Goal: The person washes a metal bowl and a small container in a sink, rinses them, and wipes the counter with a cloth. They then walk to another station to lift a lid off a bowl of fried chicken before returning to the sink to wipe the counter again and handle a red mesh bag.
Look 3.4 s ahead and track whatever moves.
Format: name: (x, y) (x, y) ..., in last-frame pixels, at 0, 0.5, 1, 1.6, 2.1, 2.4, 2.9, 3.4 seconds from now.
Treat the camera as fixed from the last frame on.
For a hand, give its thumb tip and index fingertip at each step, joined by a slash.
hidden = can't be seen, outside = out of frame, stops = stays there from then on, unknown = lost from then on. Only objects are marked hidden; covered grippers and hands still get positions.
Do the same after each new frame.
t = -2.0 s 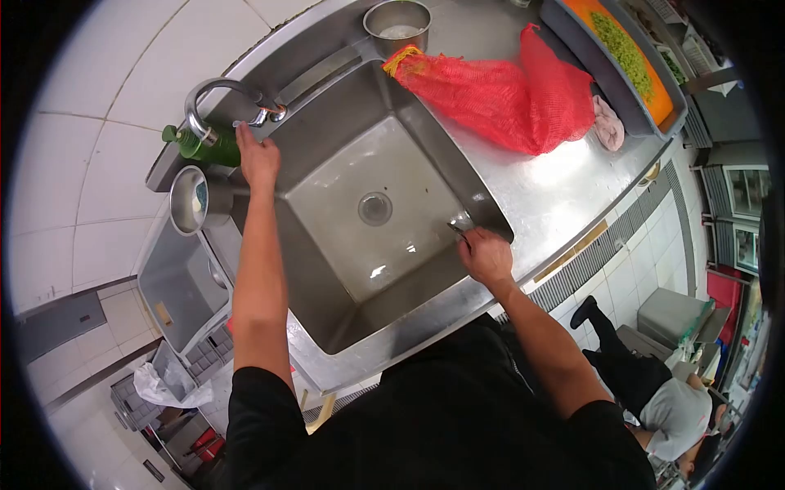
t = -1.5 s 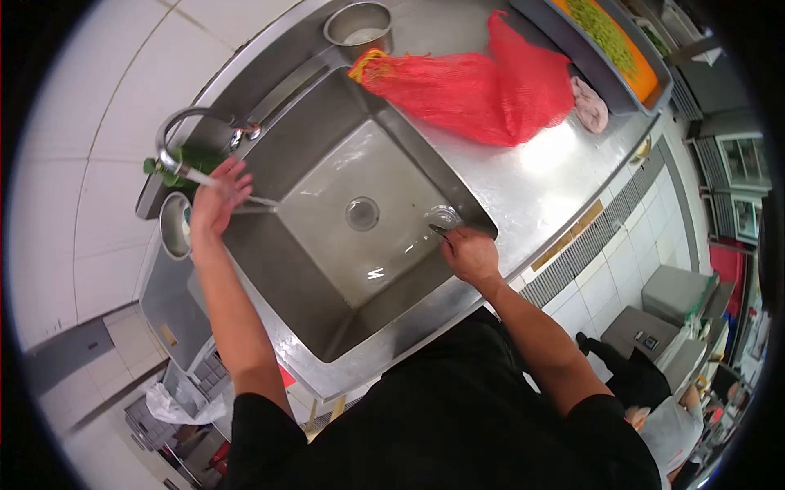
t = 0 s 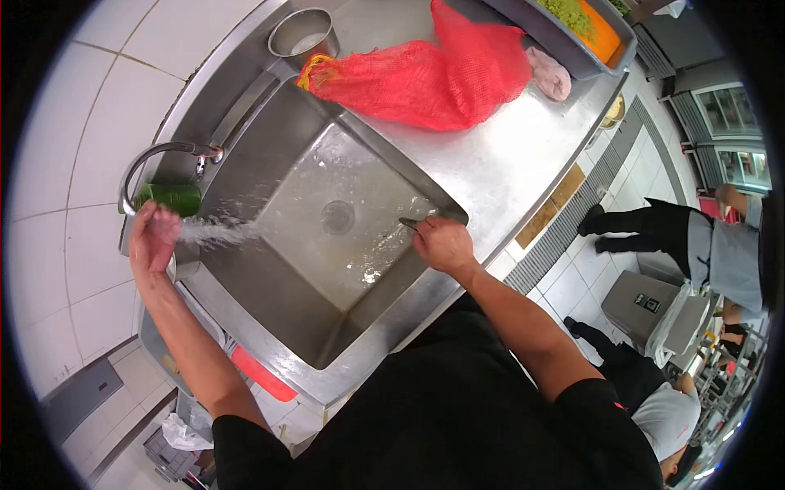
curved chrome faucet spout: (145, 154) (134, 159) (143, 151) (161, 109) (144, 153) (144, 152) hidden hidden
left hand: (144, 208)/(154, 197) (131, 200)/(142, 208) (156, 193)/(168, 195) (211, 95)/(228, 102) (160, 191)/(173, 187) (268, 195)/(271, 195) (348, 216)/(344, 213) (347, 218)/(344, 212)

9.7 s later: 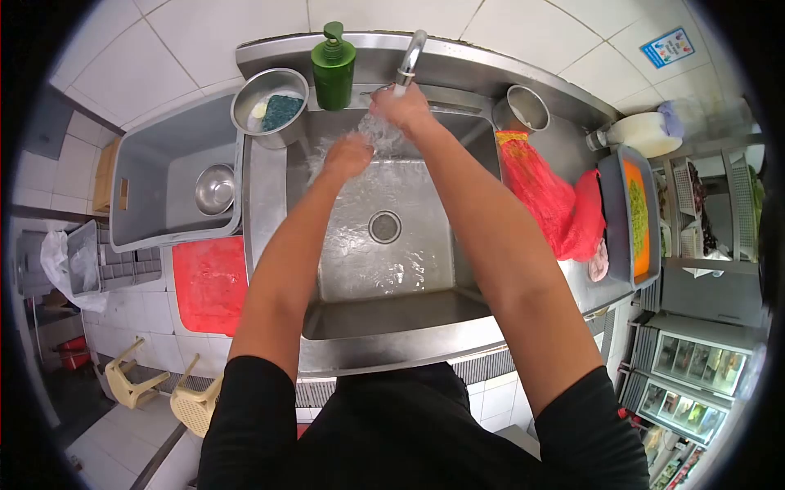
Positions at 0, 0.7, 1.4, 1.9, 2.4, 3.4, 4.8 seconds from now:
round metal sink strainer: (357, 138) (362, 140) (414, 126) (481, 274) (435, 269) (340, 281) (479, 313)
left hand: (366, 150)/(364, 145) (347, 117)/(358, 116) (384, 85)/(393, 89) (374, 206)/(371, 212) (409, 256)/(412, 253) (338, 274)/(337, 275) (594, 285)/(598, 271)
right hand: (371, 100)/(377, 103) (357, 118)/(375, 111) (420, 120)/(425, 130) (491, 270)/(490, 272) (456, 269)/(454, 276) (479, 404)/(473, 405) (479, 444)/(473, 443)

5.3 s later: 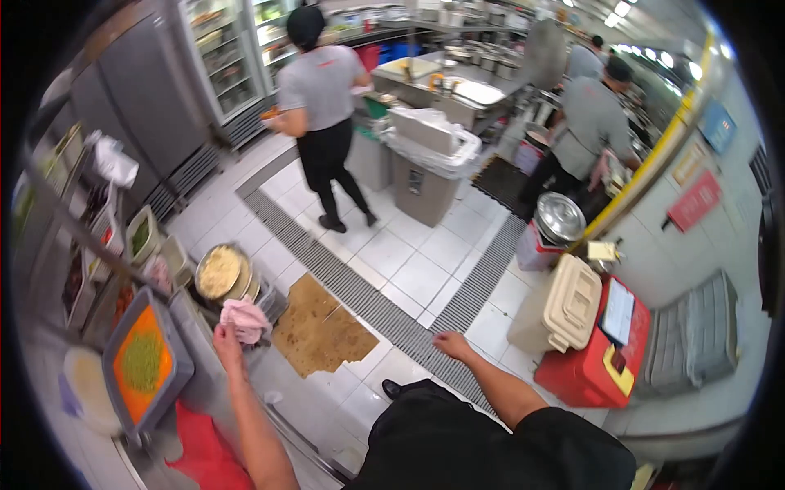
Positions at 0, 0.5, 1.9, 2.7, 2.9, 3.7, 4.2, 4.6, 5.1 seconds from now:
pink cloth: (244, 321) (439, 270) (410, 112) (429, 80) (428, 75) (427, 59) (435, 93) (434, 92) (420, 73)
left hand: (230, 321)/(233, 330) (418, 243)/(418, 249) (400, 116)/(408, 111) (427, 79)/(428, 79) (423, 83)/(423, 84) (429, 64)/(428, 65) (429, 92)/(432, 90) (429, 97)/(431, 97) (421, 80)/(420, 78)
right hand: (433, 342)/(435, 341) (444, 272)/(439, 274) (417, 122)/(420, 118) (423, 82)/(422, 84) (425, 87)/(427, 90) (430, 64)/(432, 64) (430, 89)/(430, 93) (431, 97)/(433, 97) (420, 80)/(425, 77)

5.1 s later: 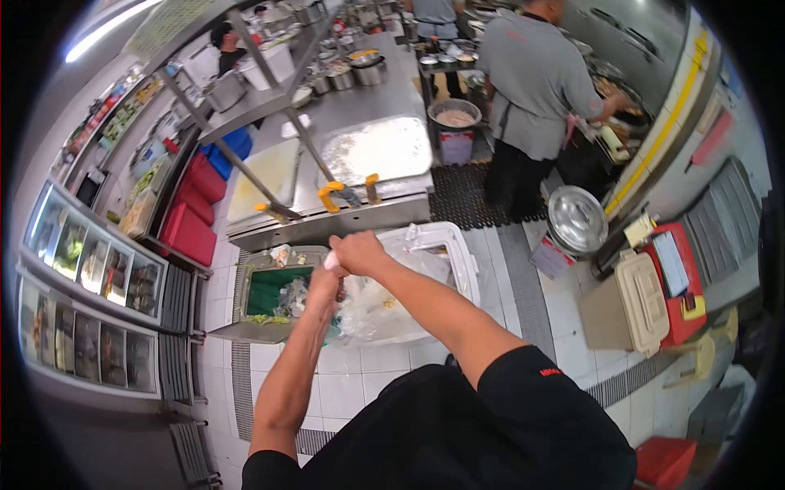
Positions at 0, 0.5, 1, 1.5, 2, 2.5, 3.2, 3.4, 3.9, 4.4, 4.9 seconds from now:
pink cloth: (332, 261) (481, 236) (556, 408) (564, 335) (613, 409) (616, 435) (646, 391) (648, 390) (648, 378) (647, 375) (654, 215)
round steel lid: (577, 219) (577, 219) (577, 219) (577, 219) (577, 219) (577, 219) (579, 217) (571, 224) (543, 240) (532, 256) (539, 255)
left hand: (348, 273)/(342, 269) (307, 425)/(305, 423) (355, 399)/(355, 396) (566, 331)/(565, 337) (553, 313)/(550, 316) (596, 229)/(593, 227) (589, 208)/(580, 208) (576, 213)/(569, 215) (544, 224)/(538, 231) (533, 239)/(524, 245) (541, 241)/(532, 245)
right hand: (340, 264)/(342, 248) (475, 260)/(482, 243) (549, 406)/(558, 397) (560, 342)/(559, 336) (619, 398)/(617, 405) (618, 424)/(615, 434) (650, 376)/(644, 396) (651, 378)/(645, 392) (653, 364)/(647, 381) (650, 363)/(645, 376) (654, 221)/(658, 216)

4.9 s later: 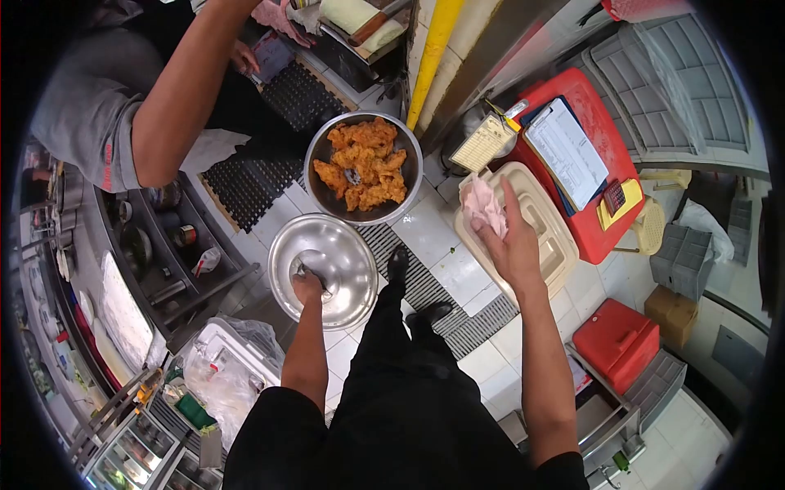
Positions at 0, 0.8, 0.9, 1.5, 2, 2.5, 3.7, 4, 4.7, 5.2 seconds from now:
pink cloth: (482, 205) (498, 401) (497, 398) (508, 391) (530, 353) (538, 318) (414, 414) (377, 475) outside outside
round steel lid: (323, 271) (358, 180) (362, 170) (362, 166) (360, 166) (360, 166) (360, 166) hidden hidden hidden
left hand: (306, 270)/(301, 277) (347, 173)/(340, 180) (352, 165)/(345, 171) (359, 163)/(356, 164) (351, 270)/(349, 274) (377, 428)/(378, 426) (416, 458)/(420, 456) (424, 484)/(419, 480) outside outside
right hand: (479, 235)/(499, 198) (500, 391)/(504, 391) (500, 390)/(502, 389) (510, 382)/(511, 382) (530, 343)/(529, 337) (531, 311)/(529, 303) (400, 424)/(400, 407) (373, 480)/(375, 473) outside outside

